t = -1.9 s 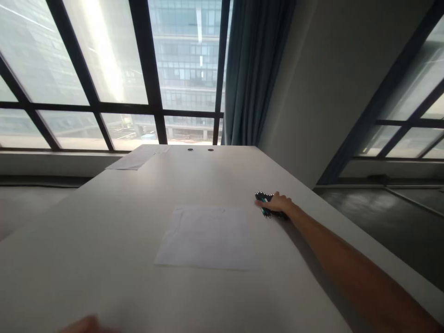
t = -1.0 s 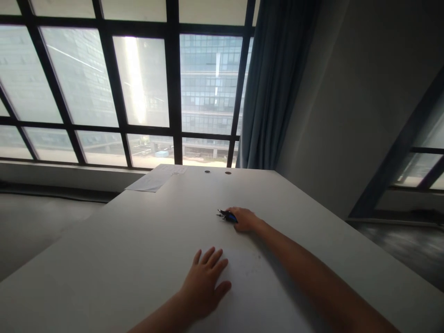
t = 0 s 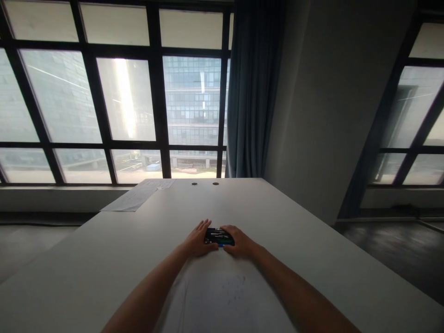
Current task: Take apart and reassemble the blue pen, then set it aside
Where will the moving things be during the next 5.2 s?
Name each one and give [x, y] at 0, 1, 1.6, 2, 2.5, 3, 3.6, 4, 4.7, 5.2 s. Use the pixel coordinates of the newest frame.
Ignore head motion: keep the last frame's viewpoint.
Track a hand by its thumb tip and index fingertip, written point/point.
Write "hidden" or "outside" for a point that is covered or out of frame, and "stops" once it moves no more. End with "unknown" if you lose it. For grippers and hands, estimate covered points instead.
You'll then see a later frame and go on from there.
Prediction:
blue pen: hidden [219, 243] [219, 243] [217, 246] [213, 247] [212, 257] [210, 258] [206, 255] [218, 253] [220, 267]
left hand: [218, 247]/[212, 222] [196, 244]/[196, 239] [185, 261]/[187, 255] [194, 259]/[196, 257] [216, 252]/[215, 247] [219, 259]/[219, 255] [218, 257]/[218, 257] [211, 249]/[211, 255] [211, 259]/[214, 255] [212, 272]/[216, 263]
right hand: [225, 248]/[219, 228] [255, 240]/[253, 235] [246, 251]/[244, 245] [231, 248]/[233, 249] [231, 254]/[230, 257] [228, 265]/[227, 264] [229, 266]/[229, 266] [235, 264]/[236, 271] [234, 256]/[231, 251] [235, 267]/[230, 263]

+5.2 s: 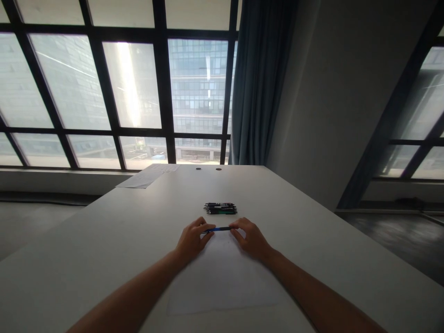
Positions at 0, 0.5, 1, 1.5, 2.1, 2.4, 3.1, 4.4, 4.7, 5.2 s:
left hand: [213, 232]/[216, 227] [210, 228]/[211, 225] [209, 230]/[211, 225] [213, 227]/[210, 226] [211, 223]/[207, 220] [210, 222]/[206, 218] [207, 223]/[204, 223] [219, 233]/[220, 230] [219, 235]/[218, 232] [217, 236]/[218, 235]
right hand: [233, 230]/[229, 227] [235, 225]/[232, 229] [236, 226]/[233, 223] [236, 223]/[233, 223] [231, 227]/[231, 231] [230, 229]/[228, 233] [236, 221]/[232, 221] [228, 227]/[230, 240] [228, 228]/[229, 240] [227, 233]/[226, 234]

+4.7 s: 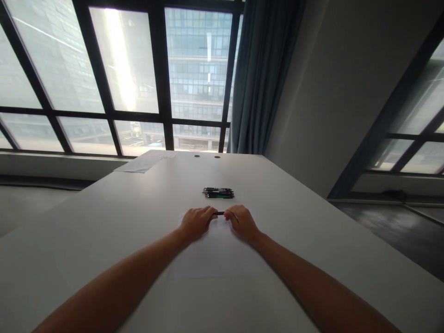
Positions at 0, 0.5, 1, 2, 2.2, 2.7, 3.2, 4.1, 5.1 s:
blue pen: [216, 214] [217, 215] [216, 215] [212, 212] [208, 209] [205, 211] stops
right hand: [225, 210]/[226, 221] [224, 215]/[223, 216] [227, 210]/[231, 220] [224, 214]/[223, 213] [225, 210]/[225, 217] [223, 215]/[221, 215] [225, 211]/[223, 216] [224, 212]/[223, 216] [224, 215]/[222, 213]

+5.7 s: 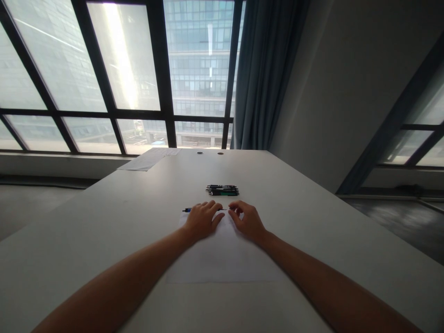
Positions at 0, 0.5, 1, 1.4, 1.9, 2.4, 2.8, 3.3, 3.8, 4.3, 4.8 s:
small pen tip cone: [230, 209] [230, 210] [229, 207] [230, 209] [230, 211] [228, 207] [229, 210] [227, 212] [226, 213] [242, 201] hidden
left hand: [223, 214]/[222, 210] [222, 209]/[216, 213] [221, 211]/[222, 210] [222, 213]/[221, 211] [221, 213]/[223, 211] [221, 214]/[220, 214] [221, 213]/[220, 211] [225, 216]/[223, 213] [225, 216]/[220, 215] [221, 216]/[218, 215] [220, 218]/[217, 218]
right hand: [230, 211]/[229, 208] [230, 212]/[229, 209] [230, 211]/[228, 208] [230, 212]/[229, 210] [230, 212]/[229, 210] [231, 210]/[226, 209] [229, 212]/[228, 211] [227, 214]/[225, 213] [227, 212]/[225, 214] [242, 200]/[239, 202] [242, 202]/[240, 203]

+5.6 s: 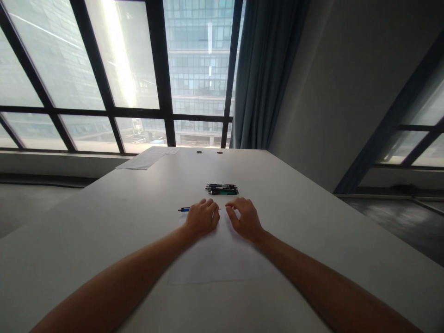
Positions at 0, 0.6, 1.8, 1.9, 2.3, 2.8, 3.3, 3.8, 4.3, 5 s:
left hand: [217, 211]/[218, 212] [222, 212]/[223, 211] [222, 211]/[216, 215] [221, 212]/[220, 209] [221, 212]/[220, 211] [221, 212]/[219, 211] [221, 212]/[220, 211] [223, 212]/[222, 212] [222, 214]/[221, 215] [225, 215]/[221, 216]
right hand: [230, 207]/[228, 207] [230, 211]/[227, 212] [229, 211]/[227, 211] [229, 210]/[226, 212] [230, 209]/[227, 210] [230, 209]/[227, 209] [231, 208]/[229, 210] [230, 212]/[228, 211] [238, 204]/[239, 206] [239, 199]/[238, 201]

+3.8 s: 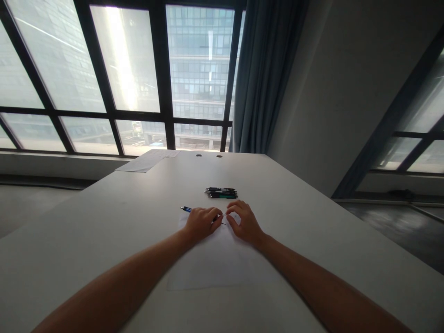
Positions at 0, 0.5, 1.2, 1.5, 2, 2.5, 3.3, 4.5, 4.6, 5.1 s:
blue pen: [201, 215] [201, 216] [201, 216] [202, 211] [197, 209] [195, 209] [194, 208] [192, 208] [193, 208] [200, 209]
left hand: [221, 216]/[220, 216] [221, 218]/[220, 219] [224, 219]/[220, 220] [223, 215]/[222, 216] [217, 212]/[217, 212] [216, 209]/[213, 209] [213, 207]/[213, 209] [210, 208]/[213, 205] [209, 209]/[214, 204] [212, 216]/[222, 207]
right hand: [229, 216]/[227, 215] [237, 208]/[238, 210] [238, 203]/[237, 205] [225, 215]/[223, 216] [234, 212]/[233, 214] [237, 210]/[236, 213] [235, 209]/[235, 212] [237, 211]/[237, 213] [237, 211]/[237, 213] [234, 212]/[234, 215]

